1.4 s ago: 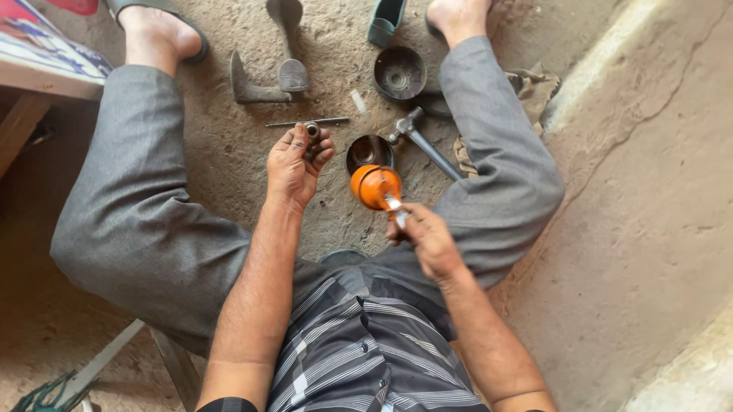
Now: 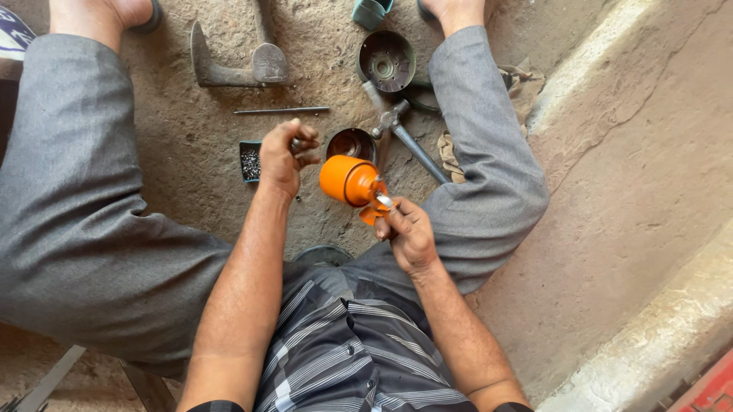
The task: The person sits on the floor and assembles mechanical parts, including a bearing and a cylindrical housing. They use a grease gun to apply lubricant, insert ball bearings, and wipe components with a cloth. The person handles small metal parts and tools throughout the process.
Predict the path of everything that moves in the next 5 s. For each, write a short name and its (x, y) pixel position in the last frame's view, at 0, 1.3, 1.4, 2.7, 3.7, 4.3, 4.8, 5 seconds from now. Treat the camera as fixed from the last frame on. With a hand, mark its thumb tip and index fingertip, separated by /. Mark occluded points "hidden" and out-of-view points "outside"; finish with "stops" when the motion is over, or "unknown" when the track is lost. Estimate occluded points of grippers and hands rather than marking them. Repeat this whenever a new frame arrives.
orange oil can body: (347, 180) (345, 168) (350, 169) (350, 156) (319, 149) (346, 157) (420, 131) (412, 136)
orange oil can pump head with spout: (380, 201) (374, 182) (381, 182) (424, 150) (552, 195) (552, 186) stops
left hand: (297, 122)/(307, 131) (337, 130)/(352, 141) (335, 131)/(362, 148) (330, 122)/(364, 146) (294, 115)/(335, 132) (320, 128)/(347, 149) (281, 155)/(273, 150) (297, 174)/(282, 168)
right hand: (395, 213)/(380, 206) (376, 197)/(375, 185) (383, 194)/(380, 182) (438, 167)/(428, 160) (566, 186)/(550, 179) (332, 191)/(355, 121) (397, 147)/(443, 111) (392, 150)/(434, 112)

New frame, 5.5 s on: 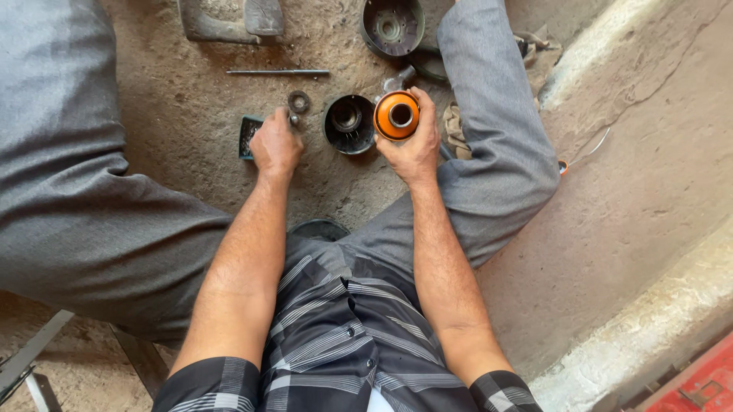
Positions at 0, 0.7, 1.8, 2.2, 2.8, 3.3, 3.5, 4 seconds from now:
orange oil can body: (397, 116) (401, 111) (401, 96) (401, 93) (404, 95) (409, 96) (410, 98) (453, 90)
small silver bearing: (293, 119) (298, 111) (371, 103) (372, 102) (377, 104) (380, 104) (381, 106) hidden
small teal box of metal bits: (251, 138) (234, 150) stops
left hand: (291, 131)/(283, 116) (303, 115)/(297, 104) (363, 95)/(371, 99) (366, 96)/(373, 99) (368, 96)/(378, 100) (370, 96)/(381, 100) (370, 96)/(381, 100) (340, 89)/(344, 86)
right hand: (379, 133)/(416, 88) (383, 133)/(420, 86) (405, 119)/(392, 67) (407, 119)/(390, 66) (415, 119)/(392, 68) (410, 118)/(403, 67) (407, 123)/(414, 67) (422, 113)/(470, 63)

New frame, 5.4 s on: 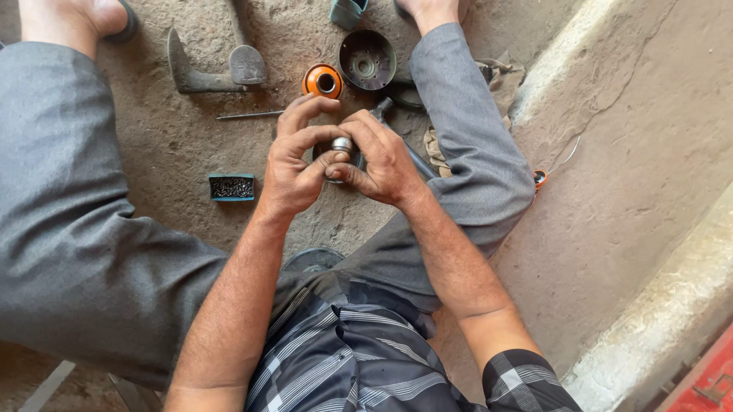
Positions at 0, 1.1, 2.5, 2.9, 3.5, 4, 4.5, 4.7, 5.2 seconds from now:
small silver bearing: (341, 145) (348, 161) (340, 160) (337, 158) (333, 168) (327, 193) (324, 200) stops
left hand: (347, 156)/(347, 136) (350, 175)/(354, 156) (340, 168)/(346, 157) (333, 165)/(344, 150) (331, 175)/(337, 169) (329, 201)/(331, 191) (324, 208)/(327, 201) stops
right hand: (324, 174)/(335, 131) (327, 172)/(356, 159) (319, 171)/(350, 162) (317, 183)/(343, 160) (320, 194)/(336, 167) (310, 203)/(336, 198) (307, 206)/(337, 206) stops

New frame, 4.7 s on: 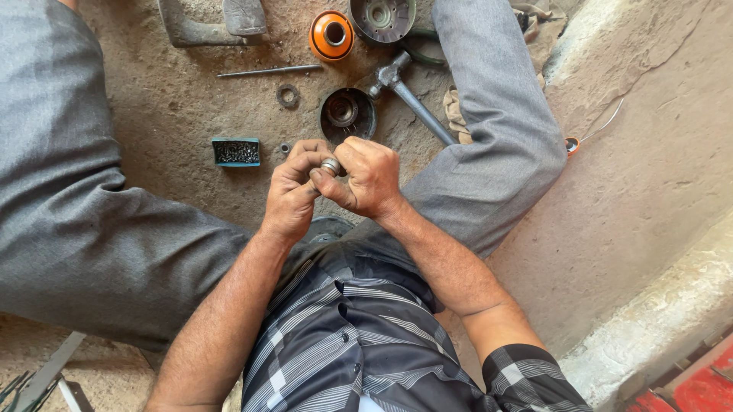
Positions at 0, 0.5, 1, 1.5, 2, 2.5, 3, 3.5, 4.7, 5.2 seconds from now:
small silver bearing: (330, 166) (330, 167) (329, 165) (323, 156) (328, 156) (317, 148) (263, 117) (270, 116) (304, 108) (307, 103)
dark flat ring washer: (287, 96) (287, 96) (287, 96) (287, 96) (287, 96) (287, 96) (291, 96) (294, 96) (322, 118) (320, 120)
left hand: (330, 175)/(334, 166) (329, 174)/(333, 166) (328, 173)/(331, 165) (321, 157)/(327, 153) (312, 149)/(331, 152) (306, 145)/(316, 140) (256, 119)/(263, 112) (265, 119)/(265, 107) (299, 120)/(302, 99) (304, 119)/(306, 96)
right hand: (310, 175)/(348, 174) (308, 174)/(348, 173) (308, 172)/(346, 171) (323, 180)/(321, 139) (329, 169)/(326, 140) (327, 158)/(326, 127) (293, 98)/(276, 79) (291, 98)/(295, 81) (333, 118)/(334, 114) (335, 120)/(337, 126)

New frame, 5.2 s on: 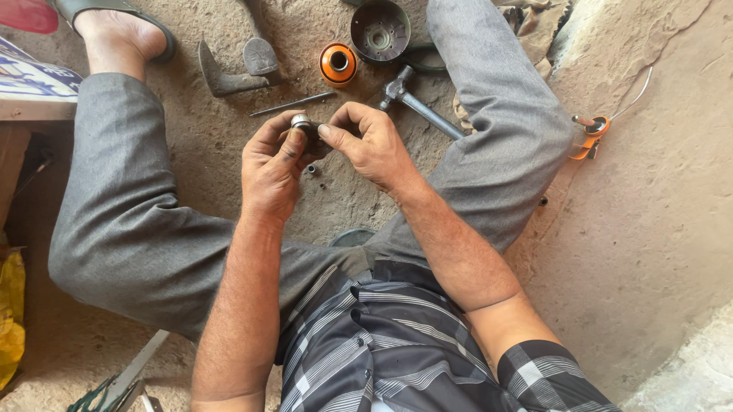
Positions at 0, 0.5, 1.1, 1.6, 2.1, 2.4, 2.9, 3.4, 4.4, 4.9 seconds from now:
small silver bearing: (300, 120) (298, 116) (300, 114) (298, 114) (296, 114) (295, 113) (290, 112) (287, 113) (284, 117) (286, 119)
dark flat ring washer: (312, 132) (313, 128) (313, 123) (312, 120) (313, 120) (313, 117) (310, 118) stops
left hand: (298, 133)/(300, 115) (296, 128)/(297, 107) (298, 126)/(298, 104) (296, 126)/(297, 104) (296, 127)/(294, 104) (294, 128)/(293, 104) (289, 128)/(287, 103) (286, 128)/(286, 103) (284, 134)/(279, 106) (286, 135)/(282, 108)
right hand: (323, 130)/(329, 136) (326, 125)/(327, 123) (325, 122)/(325, 120) (324, 123)/(322, 119) (326, 121)/(322, 118) (325, 127)/(325, 122) (323, 126)/(323, 118) (317, 124)/(317, 116) stops

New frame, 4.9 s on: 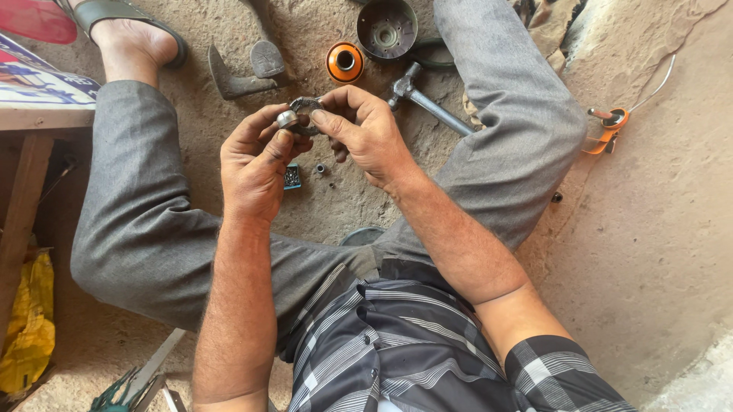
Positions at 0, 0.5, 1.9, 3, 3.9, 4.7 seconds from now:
small silver bearing: (286, 119) (284, 120) (292, 125) (288, 128) (292, 131) (300, 137)
dark flat ring washer: (305, 116) (308, 118) (308, 138) (309, 139) (310, 145) (313, 149)
left hand: (286, 135)/(282, 108) (282, 134)/(280, 110) (293, 143)/(285, 116) (290, 145)/(280, 118) (296, 150)/(282, 122) (304, 153)/(292, 128)
right hand: (319, 116)/(318, 111) (323, 121)/(324, 113) (319, 143)/(315, 120) (324, 148)/(327, 122) (325, 142)/(319, 121) (326, 145)/(324, 131)

